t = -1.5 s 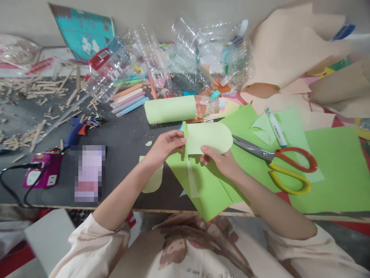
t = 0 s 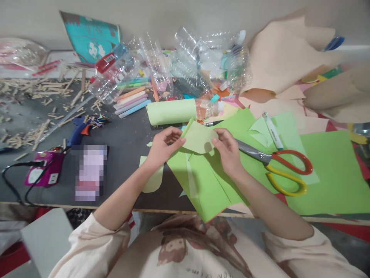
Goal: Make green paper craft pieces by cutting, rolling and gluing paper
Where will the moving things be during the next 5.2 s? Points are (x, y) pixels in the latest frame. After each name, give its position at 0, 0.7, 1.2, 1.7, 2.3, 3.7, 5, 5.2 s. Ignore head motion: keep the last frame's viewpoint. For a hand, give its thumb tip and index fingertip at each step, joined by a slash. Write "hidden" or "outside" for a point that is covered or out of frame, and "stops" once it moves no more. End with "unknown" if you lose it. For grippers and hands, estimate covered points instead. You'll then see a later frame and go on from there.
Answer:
light green arch-shaped paper piece: (199, 139) (189, 164) (190, 161) (191, 161) (194, 164) (193, 158) (193, 165) (194, 166)
thin rolled green paper stick: (187, 129) (191, 146) (190, 146) (193, 147) stops
left hand: (190, 140)/(181, 139) (189, 150)/(188, 140) (196, 151)/(191, 147) (197, 150)/(192, 149) (196, 150)/(187, 147) (172, 133)/(179, 142) (193, 149)/(193, 145) (193, 149)/(193, 146)
right hand: (211, 138)/(209, 136) (202, 148)/(200, 149) (198, 149)/(199, 150) (199, 148)/(199, 150) (200, 148)/(199, 150) (201, 147)/(200, 148) (199, 150)/(197, 149) (199, 150)/(198, 148)

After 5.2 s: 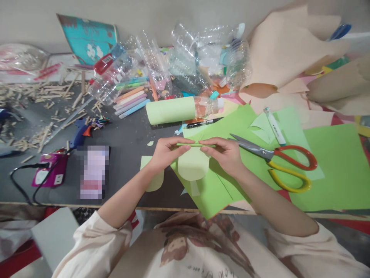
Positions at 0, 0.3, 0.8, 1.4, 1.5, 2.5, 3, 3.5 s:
light green arch-shaped paper piece: (194, 164) (193, 163) (194, 162) (196, 160) (198, 159) (219, 144) (219, 163) (217, 167)
thin rolled green paper stick: (195, 144) (194, 144) (195, 143) (197, 140) (198, 140) (217, 127) hidden hidden
light green arch-shaped paper piece: (153, 178) (153, 178) (153, 178) (153, 178) (153, 178) (153, 178) (153, 178) (155, 169)
left hand: (192, 147)/(193, 144) (193, 146)/(193, 144) (194, 145)/(191, 145) (191, 141)/(180, 140) (188, 139)/(178, 138) (170, 126)/(161, 146) (165, 147)/(170, 128) (153, 166)/(147, 164)
right hand: (199, 148)/(197, 146) (198, 149)/(196, 147) (201, 146)/(201, 146) (205, 141)/(206, 141) (206, 139)/(208, 140) (229, 122)/(227, 125) (214, 137)/(207, 139) (202, 145)/(194, 149)

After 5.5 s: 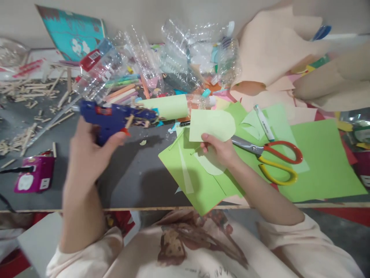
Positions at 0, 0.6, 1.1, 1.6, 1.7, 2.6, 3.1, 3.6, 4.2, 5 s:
light green arch-shaped paper piece: (212, 126) (215, 124) (213, 125) (212, 125) (212, 126) (210, 127) (207, 130) (205, 133) (203, 134) (211, 128)
blue hot glue gun: hidden (136, 130) (149, 136) (153, 137) (153, 138) (151, 135) (149, 133) (146, 130) (141, 129) (136, 130)
right hand: (199, 135)/(203, 143) (203, 134)/(205, 142) (201, 136)/(206, 144) (200, 136)/(205, 144) (200, 135)/(205, 144) (198, 138)/(203, 147) (196, 142)/(202, 149) (196, 145)/(202, 149) (195, 148)/(202, 150) (204, 138)/(209, 146)

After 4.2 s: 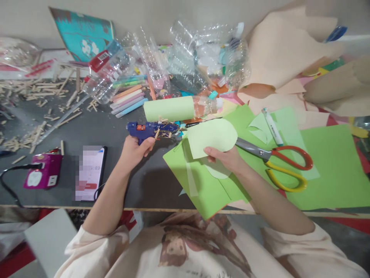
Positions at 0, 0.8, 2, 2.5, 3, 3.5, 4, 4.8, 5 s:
light green arch-shaped paper piece: (212, 137) (219, 131) (229, 128) (237, 129) (219, 127) (222, 135) (213, 133) (217, 135) (217, 136)
thin rolled green paper stick: hidden hidden hidden (186, 131) (182, 132) (181, 134) (182, 135) (185, 140) (186, 139)
blue hot glue gun: (148, 130) (143, 131) (79, 130) stops
left hand: (153, 138)/(147, 150) (148, 139)/(141, 145) (184, 148)/(180, 143) (186, 139)/(181, 141) (187, 137)/(179, 140) (186, 136)/(180, 140) (186, 135)/(184, 137) (190, 139)/(185, 137) (191, 139)/(188, 133)
right hand: (201, 150)/(207, 152) (210, 141)/(215, 149) (215, 138)/(214, 142) (218, 141)/(219, 147) (206, 138)/(207, 139) (209, 142)/(204, 151) (206, 140)/(207, 141) (202, 140)/(203, 160) (201, 141)/(202, 160)

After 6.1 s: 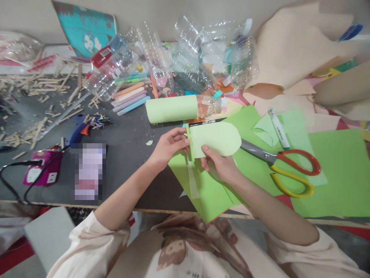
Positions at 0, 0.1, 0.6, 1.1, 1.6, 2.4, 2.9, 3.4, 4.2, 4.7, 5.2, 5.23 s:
light green arch-shaped paper piece: (216, 140) (215, 140) (214, 141) (214, 141) (202, 147) (193, 158) (193, 156) (195, 158) (196, 162) (198, 160) stops
thin rolled green paper stick: (190, 142) (189, 142) (189, 143) (190, 143) (185, 137) (197, 146) (198, 143) (199, 144) (199, 146) (200, 145) stops
left hand: (194, 141)/(189, 135) (194, 141)/(189, 135) (194, 142)/(189, 136) (196, 144)/(189, 140) (192, 139)/(184, 140) (199, 153)/(195, 138) (197, 146)/(192, 142) (197, 147)/(191, 145) (196, 149)/(196, 148) (197, 148)/(192, 146) stops
right hand: (200, 145)/(203, 165) (200, 145)/(203, 166) (199, 146)/(201, 167) (199, 147)/(200, 168) (214, 137)/(212, 141) (203, 148)/(202, 148) (205, 146)/(204, 144) (206, 147)/(206, 146) (200, 148)/(199, 147) (203, 147)/(202, 146) stops

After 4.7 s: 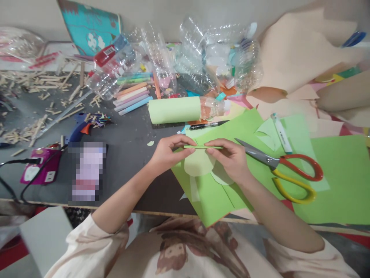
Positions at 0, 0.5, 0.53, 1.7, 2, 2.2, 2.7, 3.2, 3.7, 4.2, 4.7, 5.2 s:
left hand: (199, 150)/(194, 148) (198, 149)/(192, 147) (198, 149)/(192, 147) (192, 142)/(183, 136) (185, 133)/(179, 130) (179, 127)/(175, 124) (199, 153)/(198, 147) (198, 148)/(197, 148) (198, 148)/(197, 147) (197, 146)/(195, 145) (192, 144)/(191, 142) (201, 153)/(198, 151)
right hand: (205, 149)/(204, 148) (206, 149)/(205, 147) (206, 149)/(206, 146) (207, 149)/(208, 147) (208, 148)/(210, 145) (210, 146)/(213, 143) (205, 151)/(206, 147) (208, 149)/(206, 147) (209, 150)/(207, 146) (212, 148)/(217, 145) (239, 127)/(232, 150) (201, 154)/(200, 151)

